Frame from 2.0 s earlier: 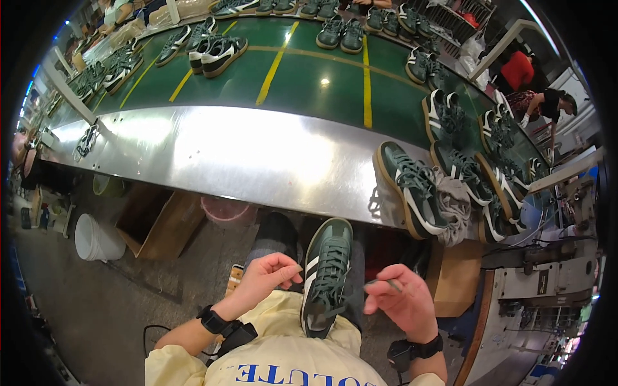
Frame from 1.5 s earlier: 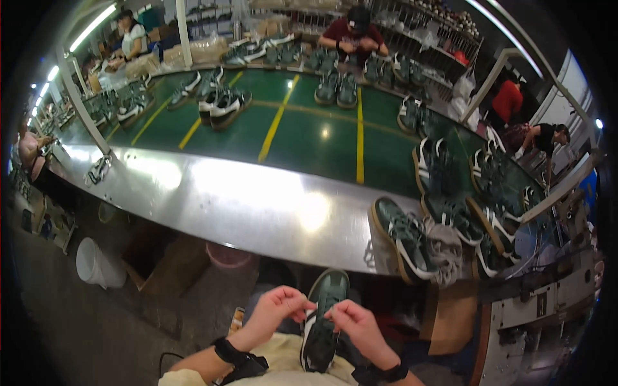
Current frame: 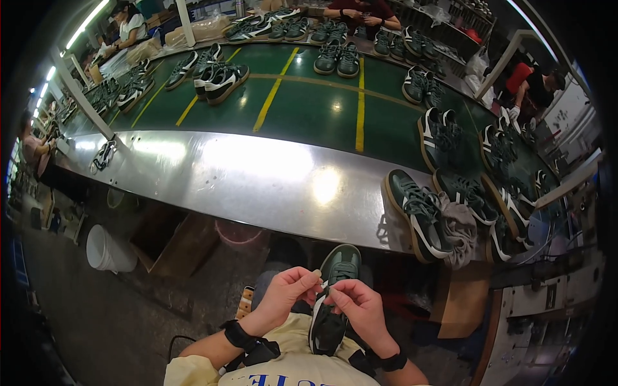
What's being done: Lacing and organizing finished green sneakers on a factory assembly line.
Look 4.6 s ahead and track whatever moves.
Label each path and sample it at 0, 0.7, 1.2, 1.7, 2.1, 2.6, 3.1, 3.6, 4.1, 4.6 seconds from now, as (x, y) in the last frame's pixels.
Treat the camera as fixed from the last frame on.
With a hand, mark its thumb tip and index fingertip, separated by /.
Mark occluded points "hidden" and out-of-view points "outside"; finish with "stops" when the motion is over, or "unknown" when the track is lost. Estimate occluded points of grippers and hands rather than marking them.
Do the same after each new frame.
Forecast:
green sneaker with white stripes: (334, 297) (335, 297) (334, 298) (328, 297) (273, 212) (172, 170) stops
green sneaker with white stripes: (416, 214) (416, 214) (416, 214) (416, 214) (413, 214) (394, 225) (330, 308) (343, 300) (350, 287) (346, 286)
left hand: (312, 273)/(317, 281) (315, 272)/(316, 283) (313, 276)/(314, 275) (317, 332)/(310, 287) (247, 245)/(243, 214) (163, 178)/(155, 162) (322, 326)/(312, 295) (331, 291)/(318, 256) (339, 287)/(334, 279) (340, 288)/(334, 277)
right hand: (335, 292)/(331, 288) (334, 289)/(330, 285) (341, 291)/(337, 288) (402, 277)/(412, 257) (436, 229)/(436, 217) (413, 231)/(413, 221) (337, 325)/(350, 302) (359, 299)/(364, 285) (354, 274)/(358, 269) (349, 272)/(355, 268)

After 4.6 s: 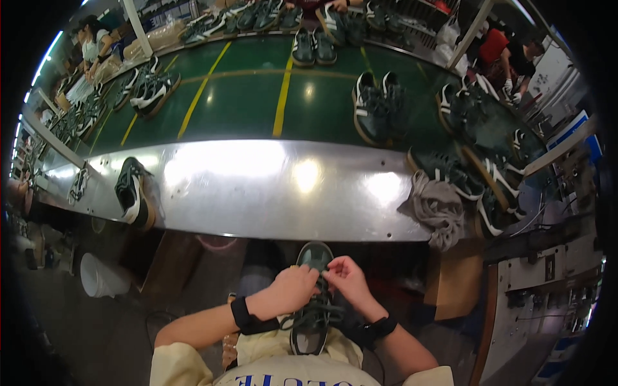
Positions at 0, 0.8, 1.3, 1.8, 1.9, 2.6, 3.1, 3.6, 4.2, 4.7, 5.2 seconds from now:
green sneaker with white stripes: (311, 299) (315, 300) (313, 299) (315, 295) (314, 296) (313, 294) (318, 292) (318, 294) (321, 286) stops
left hand: (316, 292)/(309, 281) (313, 297)/(301, 293) (317, 289)/(311, 279) (313, 287)/(303, 280) (314, 290)/(306, 281) (315, 298)/(303, 292) (315, 304)/(303, 296) (306, 304)/(308, 298) (317, 303)/(306, 296) (291, 299)/(287, 302) (305, 320)/(296, 314)
right hand: (324, 274)/(330, 268) (326, 291)/(334, 282) (322, 283)/(328, 272) (325, 281)/(330, 274) (326, 285)/(334, 276) (322, 300)/(329, 288) (334, 295)/(339, 290) (323, 304)/(328, 296) (349, 286)/(349, 276) (345, 294)/(342, 290) (357, 296)/(357, 295)

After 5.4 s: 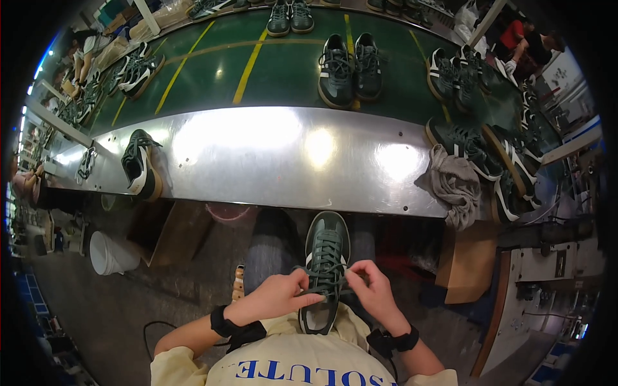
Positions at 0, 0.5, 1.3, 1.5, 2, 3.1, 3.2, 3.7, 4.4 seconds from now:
green sneaker with white stripes: (323, 273) (323, 272) (323, 268) (318, 269) hidden hidden hidden hidden (309, 309)
left hand: (316, 297)/(303, 294) (317, 302)/(306, 298) (310, 275)/(309, 267) (311, 282)/(313, 268) (316, 286)/(311, 279) (331, 297)/(328, 285) (333, 297)/(326, 285) (357, 359)/(372, 346) (345, 269)/(350, 281)
right hand: (348, 274)/(350, 269) (335, 277)/(338, 266) (325, 277)/(332, 269) (336, 274)/(343, 275) (365, 266)/(363, 261) (336, 297)/(337, 290) (335, 297)/(337, 290) (376, 347)/(372, 340) (332, 315)/(330, 301)

